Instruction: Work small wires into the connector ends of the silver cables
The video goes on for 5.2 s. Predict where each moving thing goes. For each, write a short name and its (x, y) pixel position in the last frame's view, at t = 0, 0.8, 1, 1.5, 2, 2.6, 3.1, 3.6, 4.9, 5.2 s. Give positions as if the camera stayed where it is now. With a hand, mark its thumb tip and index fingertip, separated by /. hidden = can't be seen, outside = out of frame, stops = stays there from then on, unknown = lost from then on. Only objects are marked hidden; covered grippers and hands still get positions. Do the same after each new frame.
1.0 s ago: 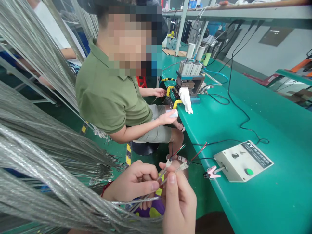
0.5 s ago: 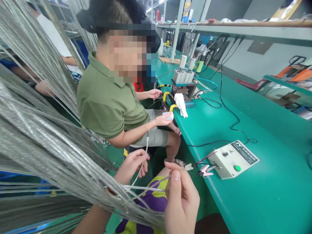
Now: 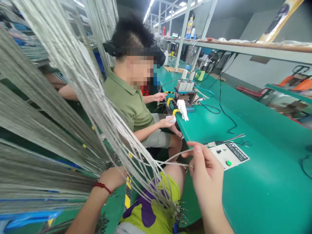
silver cable with thin wire ends: (178, 164) (174, 167) (176, 165) (164, 158) (154, 146) (166, 140) (187, 105) (172, 100) (181, 150) (194, 155)
silver cable with thin wire ends: (176, 155) (203, 203) (213, 222) (176, 172) (154, 143) (166, 134) (187, 100) (172, 96) (178, 150) (188, 157)
bundle of silver cables: (93, 104) (87, 101) (92, 112) (77, 105) (96, 100) (104, 103) (112, 89) hidden (28, 94) (28, 94)
left hand: (130, 171)/(127, 175) (164, 161)/(158, 172) (159, 161)/(155, 171) (150, 167)/(161, 150) (134, 182)/(141, 173) (148, 187)/(148, 179) (131, 197)/(130, 198) unknown
right hand: (195, 145)/(186, 144) (186, 169)/(177, 174) (165, 185)/(165, 166) (172, 160)/(170, 162) (175, 137)/(179, 139) (187, 130)/(201, 122) (229, 71)/(243, 68) (209, 82)/(219, 74) (200, 180)/(199, 183) (208, 150)/(203, 157)

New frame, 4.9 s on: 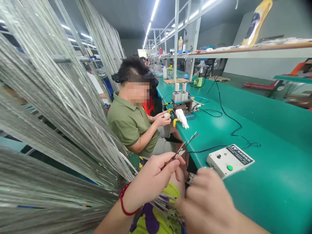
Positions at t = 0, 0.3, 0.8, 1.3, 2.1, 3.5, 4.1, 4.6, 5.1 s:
silver cable with thin wire ends: (171, 161) (177, 164) (181, 172) (175, 183) (171, 168) (179, 159) (182, 166) (175, 170) (176, 173)
silver cable with thin wire ends: (168, 161) (173, 166) (171, 177) (147, 158) (158, 146) (167, 157) (169, 162) (155, 168) (154, 171)
left hand: (180, 160)/(184, 172) (184, 169)/(182, 191) (183, 181)/(179, 204) (158, 154)/(160, 142) (161, 155)/(169, 163) (179, 160)/(185, 162) (181, 166)/(187, 168) (173, 172)/(176, 176) (174, 174)/(177, 175)
right hand: (184, 187)/(183, 190) (185, 159)/(186, 165) (186, 171)/(178, 171) (184, 174)/(180, 177) (177, 160)/(176, 162) (181, 157)/(182, 157) (184, 163)/(186, 168) (179, 171)/(179, 173) (180, 174)/(181, 176)

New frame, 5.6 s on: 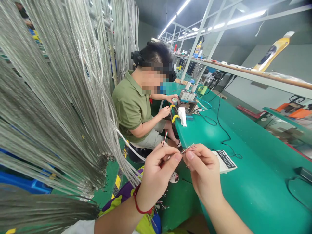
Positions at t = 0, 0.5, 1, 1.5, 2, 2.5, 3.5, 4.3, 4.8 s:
silver cable with thin wire ends: (181, 153) (182, 152) (178, 150) (178, 152) (178, 150) (179, 156) (176, 150) (180, 156) (186, 169)
silver cable with thin wire ends: (162, 146) (166, 145) (158, 144) (164, 145) (164, 142) (168, 144) (163, 144) (165, 148) (176, 152)
left hand: (179, 153)/(181, 158) (178, 153)/(184, 153) (175, 152)/(177, 153) (177, 152)/(181, 157) (178, 150)/(179, 152) (179, 154)/(180, 159) (176, 151)/(180, 152) (179, 156)/(183, 158) (184, 168)/(187, 171)
right hand: (187, 153)/(186, 156) (188, 151)/(188, 154) (184, 152)/(184, 151) (180, 151)/(180, 155) (180, 151)/(183, 154) (182, 156)/(181, 158) (180, 149)/(180, 154) (190, 154)/(187, 161) (191, 160)/(195, 180)

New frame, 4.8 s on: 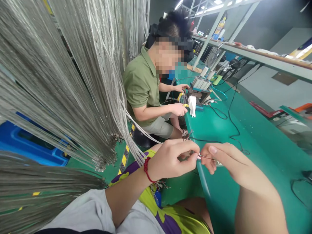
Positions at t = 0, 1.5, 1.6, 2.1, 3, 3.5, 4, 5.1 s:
silver cable with thin wire ends: (197, 155) (191, 146) (191, 145) (189, 141) (184, 140) (187, 138) (185, 137) (184, 139)
silver cable with thin wire ends: (187, 138) (185, 136) (185, 135) (183, 134) (176, 130) (178, 130) (177, 130) (176, 128)
left hand: (194, 154)/(197, 158) (187, 145)/(186, 150) (187, 145)/(186, 150) (184, 143)/(183, 147) (176, 140)/(183, 142) (183, 140)/(185, 143) (180, 139)/(184, 141) (182, 138)/(183, 144)
right hand: (204, 147)/(206, 167) (191, 144)/(194, 150) (191, 142)/(195, 149) (188, 140)/(195, 148) (186, 139)/(189, 145) (188, 133)/(193, 142) (189, 130)/(193, 146) (187, 141)/(184, 144)

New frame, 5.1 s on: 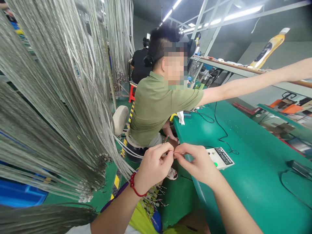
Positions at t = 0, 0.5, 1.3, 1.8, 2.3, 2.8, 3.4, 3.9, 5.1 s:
silver cable with thin wire ends: (173, 153) (173, 153) (174, 153) (176, 157) (174, 152) (175, 151) (178, 148) (171, 147) (178, 151)
silver cable with thin wire ends: (164, 143) (160, 145) (161, 146) (166, 148) (162, 143) (161, 146) (166, 142) (163, 138) (171, 158)
left hand: (171, 152)/(173, 158) (170, 155)/(173, 160) (169, 154)/(173, 159) (172, 159)/(175, 164) (172, 154)/(174, 159) (173, 152)/(176, 156) (177, 151)/(179, 155) (173, 150)/(175, 148) (179, 156)/(182, 149)
right hand: (176, 155)/(173, 158) (182, 144)/(186, 164) (178, 151)/(181, 161) (181, 157)/(178, 161) (182, 154)/(176, 155) (184, 145)/(186, 157) (180, 147)/(181, 151) (174, 149)/(176, 146) (180, 152)/(183, 152)

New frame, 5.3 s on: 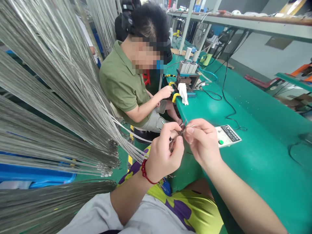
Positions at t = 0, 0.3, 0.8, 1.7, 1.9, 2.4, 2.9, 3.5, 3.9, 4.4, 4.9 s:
silver cable with thin wire ends: (179, 133) (176, 136) (177, 137) (173, 136) (173, 138) (177, 139) (182, 141) (173, 139) (173, 143) (177, 143) (179, 140)
silver cable with thin wire ends: (171, 140) (168, 142) (166, 142) (161, 142) (163, 143) (167, 142) (170, 144) (160, 141) (163, 142) stops
left hand: (181, 137)/(182, 132) (179, 138)/(181, 134) (178, 141)/(179, 135) (172, 141)/(173, 133) (173, 142)/(174, 135) (177, 141)/(177, 135) (180, 142)/(180, 137) (170, 138)/(171, 137) (172, 140)/(175, 140) (179, 139)/(180, 143) (179, 139)/(175, 145)
right hand: (186, 129)/(189, 128) (188, 129)/(190, 127) (179, 138)/(181, 137) (176, 139)/(175, 135) (175, 141)/(176, 138) (180, 138)/(180, 138) (195, 127)/(195, 129) (198, 127)/(194, 123) (173, 146)/(175, 143) (178, 146)/(185, 146) (180, 139)/(187, 139)

